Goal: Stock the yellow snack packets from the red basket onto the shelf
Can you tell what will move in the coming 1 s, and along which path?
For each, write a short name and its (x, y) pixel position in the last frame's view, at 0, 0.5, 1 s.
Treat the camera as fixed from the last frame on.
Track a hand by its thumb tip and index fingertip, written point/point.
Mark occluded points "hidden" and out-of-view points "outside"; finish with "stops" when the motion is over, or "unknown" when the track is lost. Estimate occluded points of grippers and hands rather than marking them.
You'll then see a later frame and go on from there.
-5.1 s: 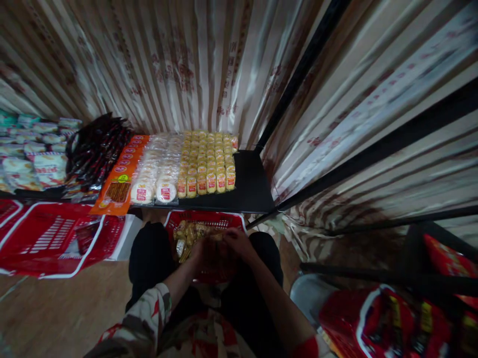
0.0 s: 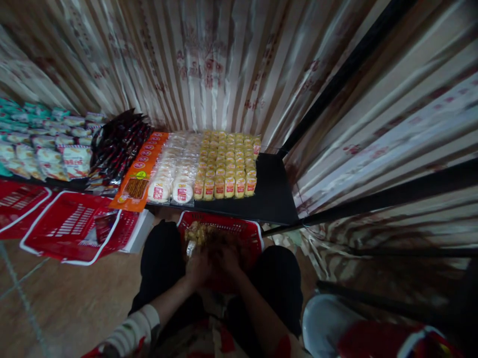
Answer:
right hand: (216, 254)/(211, 252) (208, 262)/(203, 258) (221, 244)/(218, 241)

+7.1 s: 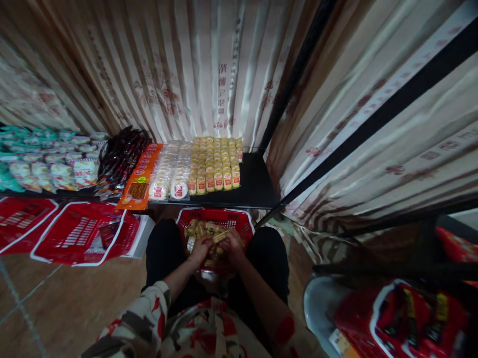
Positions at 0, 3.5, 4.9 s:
yellow snack packet with red label: (220, 237) hidden (242, 158)

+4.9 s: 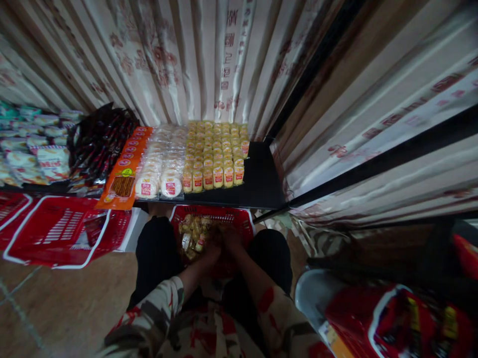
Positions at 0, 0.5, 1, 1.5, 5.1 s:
yellow snack packet with red label: hidden hidden hidden (221, 225) (246, 154)

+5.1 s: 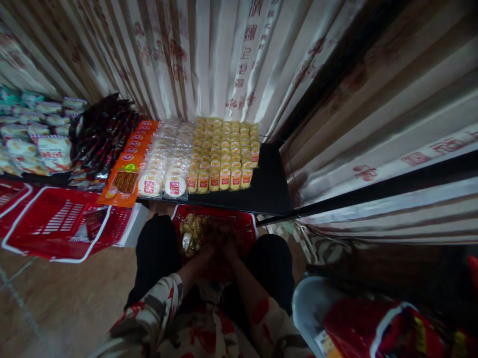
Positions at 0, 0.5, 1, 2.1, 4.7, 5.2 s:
right hand: (218, 237)/(217, 239) (220, 241)/(221, 239) (225, 237)/(225, 231) (263, 172)/(262, 165) unknown

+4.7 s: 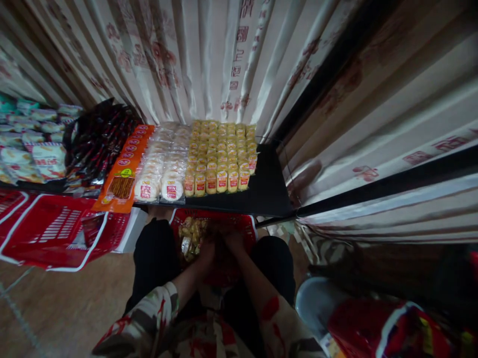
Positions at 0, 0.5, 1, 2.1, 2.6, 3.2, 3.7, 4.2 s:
yellow snack packet with red label: hidden hidden hidden (253, 209) (260, 179) (251, 172) stops

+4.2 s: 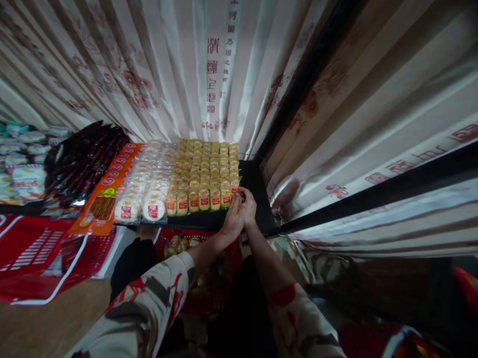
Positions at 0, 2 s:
left hand: (240, 206)/(244, 199) (187, 263)/(192, 265)
right hand: (239, 197)/(237, 190) (200, 267)/(196, 255)

